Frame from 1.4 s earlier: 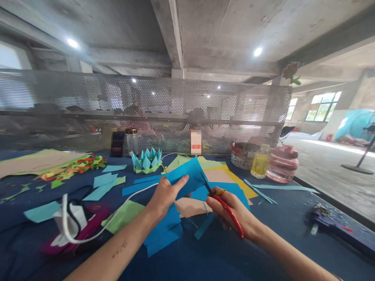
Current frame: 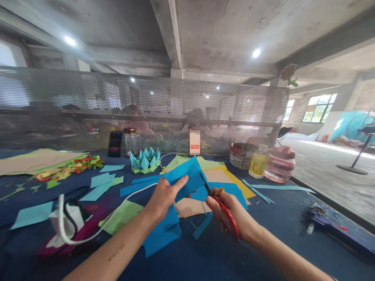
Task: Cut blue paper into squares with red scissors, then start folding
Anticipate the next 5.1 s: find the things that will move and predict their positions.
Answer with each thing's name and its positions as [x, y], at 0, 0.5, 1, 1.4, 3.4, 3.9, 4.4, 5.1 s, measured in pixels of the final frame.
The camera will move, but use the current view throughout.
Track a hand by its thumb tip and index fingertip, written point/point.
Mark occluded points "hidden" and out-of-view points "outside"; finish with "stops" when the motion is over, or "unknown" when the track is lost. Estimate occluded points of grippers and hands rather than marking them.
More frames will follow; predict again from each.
red-handled scissors: [217, 201] [218, 199] [219, 199] [220, 198] [224, 196] [227, 194] [227, 195] [224, 195]
blue paper square: [186, 177] [189, 180] [191, 181] [191, 180] [196, 191] [197, 192] [200, 216] [197, 208]
left hand: [193, 178]/[187, 188] [196, 180]/[194, 189] [197, 181]/[196, 189] [199, 180]/[198, 189] [202, 190]/[206, 187] [204, 193]/[208, 186] [206, 214]/[211, 208] [203, 194]/[202, 195]
right hand: [204, 196]/[216, 210] [207, 196]/[215, 210] [208, 195]/[216, 207] [207, 194]/[213, 204] [209, 194]/[222, 211] [211, 188]/[222, 200] [209, 198]/[216, 205] [208, 197]/[214, 205]

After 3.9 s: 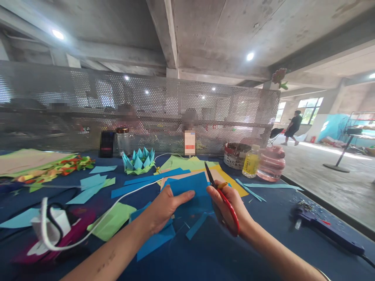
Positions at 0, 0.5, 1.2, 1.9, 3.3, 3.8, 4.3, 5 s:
red-handled scissors: [220, 193] [220, 194] [217, 194] [219, 188] [217, 191] [213, 193] [210, 199] [211, 198]
blue paper square: [191, 192] [193, 215] [190, 207] [192, 192] [187, 192] [177, 178] stops
left hand: [197, 192]/[201, 186] [199, 213]/[204, 208] [197, 193]/[196, 195] [196, 187]/[202, 187] [197, 190]/[197, 186] [185, 177]/[182, 181] [185, 178]/[179, 185] [186, 176]/[179, 185]
right hand: [204, 188]/[215, 199] [203, 197]/[210, 204] [202, 196]/[207, 204] [206, 187]/[215, 200] [202, 189]/[207, 200] [202, 191]/[212, 206] [196, 202]/[212, 211] [197, 199]/[212, 210]

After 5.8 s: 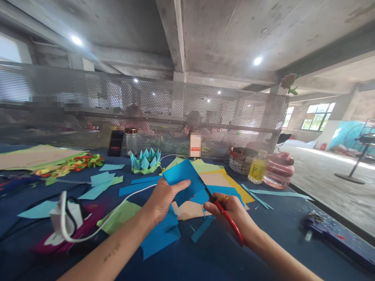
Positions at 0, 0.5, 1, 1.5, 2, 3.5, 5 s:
blue paper square: [185, 181] [186, 182] [189, 186] [190, 186] [192, 191] [195, 195] [196, 199]
left hand: [194, 181]/[188, 184] [196, 182]/[190, 185] [200, 187]/[199, 185] [200, 187]/[196, 189] [203, 191]/[201, 190] [206, 198]/[207, 189] [208, 203]/[207, 184]

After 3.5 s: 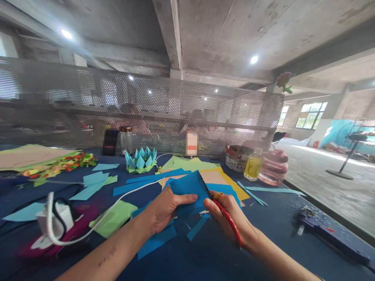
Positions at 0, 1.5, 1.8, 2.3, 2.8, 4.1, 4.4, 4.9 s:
red-handled scissors: [216, 202] [216, 201] [218, 196] [217, 197] [220, 195] [230, 190] [229, 190] [224, 193]
blue paper square: [190, 193] [192, 196] [191, 194] [192, 194] [197, 189] [210, 174] [209, 175] [202, 183]
blue paper square: hidden hidden hidden [179, 186] [178, 183] [168, 224] stops
long wide blue paper strip: [220, 189] [220, 189] [220, 189] [220, 189] hidden [194, 190] [196, 191] [205, 202]
left hand: [201, 196]/[203, 186] [203, 201]/[203, 182] [201, 198]/[202, 185] [199, 193]/[198, 192] [183, 179]/[178, 188] [179, 178]/[177, 175] [177, 177]/[179, 180] [188, 181]/[186, 188]
right hand: [203, 200]/[213, 214] [203, 197]/[216, 213] [206, 187]/[217, 208] [204, 199]/[216, 214] [208, 195]/[218, 208] [219, 183]/[227, 196] [218, 184]/[226, 198] [212, 191]/[220, 199]

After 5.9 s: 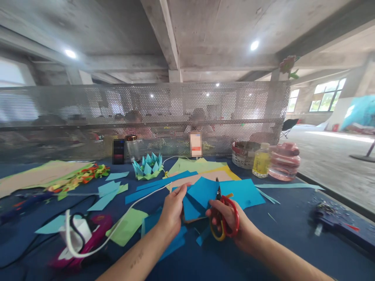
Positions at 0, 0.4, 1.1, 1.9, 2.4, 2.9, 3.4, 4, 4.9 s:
red-handled scissors: [221, 208] [222, 209] [231, 195] [259, 175] [252, 175] [230, 199] [236, 198] [239, 196] [239, 195]
blue paper square: [203, 192] [203, 190] [171, 165] [190, 183] [179, 175] [186, 177] [187, 178] [186, 175] [194, 191]
long wide blue paper strip: [226, 193] [231, 197] [193, 172] [220, 173] [211, 164] [223, 169] [227, 173] [229, 172] [231, 169]
left hand: [192, 182]/[192, 183] [203, 190]/[205, 197] [173, 172]/[170, 172] [190, 189]/[190, 182] [181, 182]/[179, 175] [187, 184]/[184, 180] [190, 184]/[187, 180] [184, 179]/[179, 183] [193, 187]/[189, 194]
right hand: [209, 199]/[209, 212] [208, 200]/[208, 211] [226, 178]/[227, 187] [253, 161]/[254, 170] [248, 162]/[241, 165] [219, 183]/[222, 190] [222, 184]/[232, 187] [226, 181]/[234, 183] [226, 181]/[234, 182]

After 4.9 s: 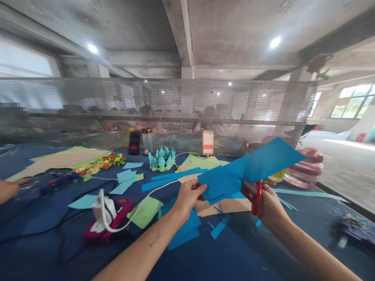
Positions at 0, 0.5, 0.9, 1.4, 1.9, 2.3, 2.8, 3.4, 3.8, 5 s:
left hand: [211, 183]/[205, 190] [213, 185]/[208, 190] [214, 186]/[206, 192] [212, 185]/[202, 194] [212, 183]/[205, 196] stops
right hand: [243, 181]/[251, 183] [243, 181]/[251, 184] [243, 181]/[251, 185] [242, 181]/[253, 188] [243, 182]/[252, 186] [244, 181]/[253, 187] [244, 181]/[255, 188] [243, 181]/[255, 188] [243, 181]/[254, 187] [244, 181]/[256, 190]

